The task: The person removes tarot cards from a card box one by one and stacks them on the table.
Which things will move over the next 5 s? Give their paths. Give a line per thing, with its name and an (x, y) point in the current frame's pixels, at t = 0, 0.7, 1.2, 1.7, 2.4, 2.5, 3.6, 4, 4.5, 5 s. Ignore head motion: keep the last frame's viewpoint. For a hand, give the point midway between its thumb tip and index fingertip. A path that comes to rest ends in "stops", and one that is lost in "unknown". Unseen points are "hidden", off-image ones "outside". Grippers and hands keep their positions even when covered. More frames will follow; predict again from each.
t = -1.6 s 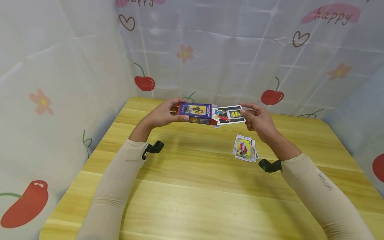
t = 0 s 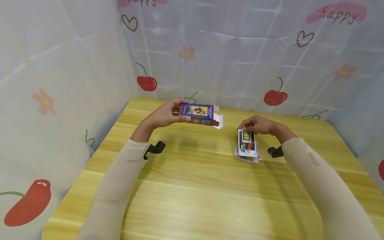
right hand: (243, 130) (242, 134) (243, 135) (243, 134) (231, 110) (227, 112) (220, 120) (226, 110) (221, 114) (228, 113)

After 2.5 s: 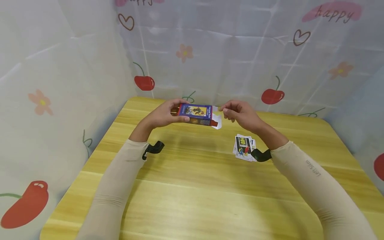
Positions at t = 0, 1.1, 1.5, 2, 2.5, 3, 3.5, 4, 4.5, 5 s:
tarot card with gray arch and orange-robed figure: hidden hidden (216, 117) (216, 117) (218, 116) (218, 117) (219, 117) (222, 116) (232, 117) (242, 124)
right hand: (224, 111) (218, 119) (224, 110) (219, 113) (225, 112) (227, 114) (227, 112) (231, 111) (244, 108) (249, 112)

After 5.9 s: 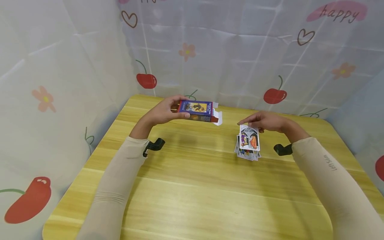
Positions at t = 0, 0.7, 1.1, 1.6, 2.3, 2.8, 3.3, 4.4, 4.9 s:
tarot card with gray arch and orange-robed figure: (250, 138) (248, 144) (248, 146) (246, 149) (240, 148) stops
right hand: (245, 125) (246, 131) (244, 133) (244, 132) (232, 107) (219, 111) (216, 112) (224, 111) (231, 110)

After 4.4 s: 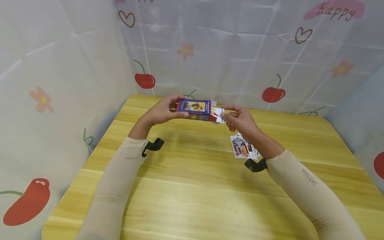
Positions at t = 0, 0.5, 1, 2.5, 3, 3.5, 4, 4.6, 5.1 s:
tarot card with red juggler: (218, 115) (221, 114) (225, 115) (246, 142) (245, 146) (243, 146) (244, 147) (241, 149) (241, 149)
right hand: (223, 111) (229, 109) (237, 110) (240, 129) (241, 132) (240, 134) (239, 134) (237, 127) (220, 110)

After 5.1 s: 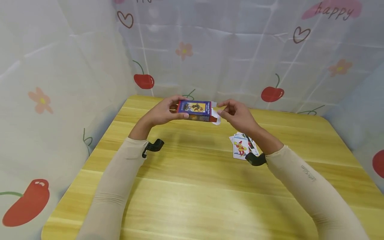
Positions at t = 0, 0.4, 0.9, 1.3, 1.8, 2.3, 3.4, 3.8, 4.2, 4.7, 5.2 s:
tarot card with farmer and green bush: hidden hidden (211, 111) (214, 112) (213, 112) (215, 113) (218, 114) (219, 113) (225, 113) (239, 126) (247, 149)
right hand: (220, 110) (214, 111) (213, 112) (217, 111) (217, 111) (220, 110) (227, 109) (228, 108) (238, 108) (250, 115) (248, 134)

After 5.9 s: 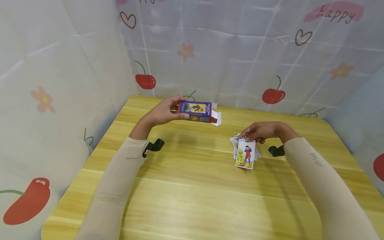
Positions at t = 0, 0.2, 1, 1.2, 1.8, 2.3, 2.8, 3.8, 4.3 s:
tarot card with farmer and green bush: (245, 154) (243, 153) (241, 152) (240, 153) stops
right hand: (244, 140) (242, 140) (239, 139) (238, 137) (232, 133) (227, 106) (217, 111) (220, 116) (223, 114)

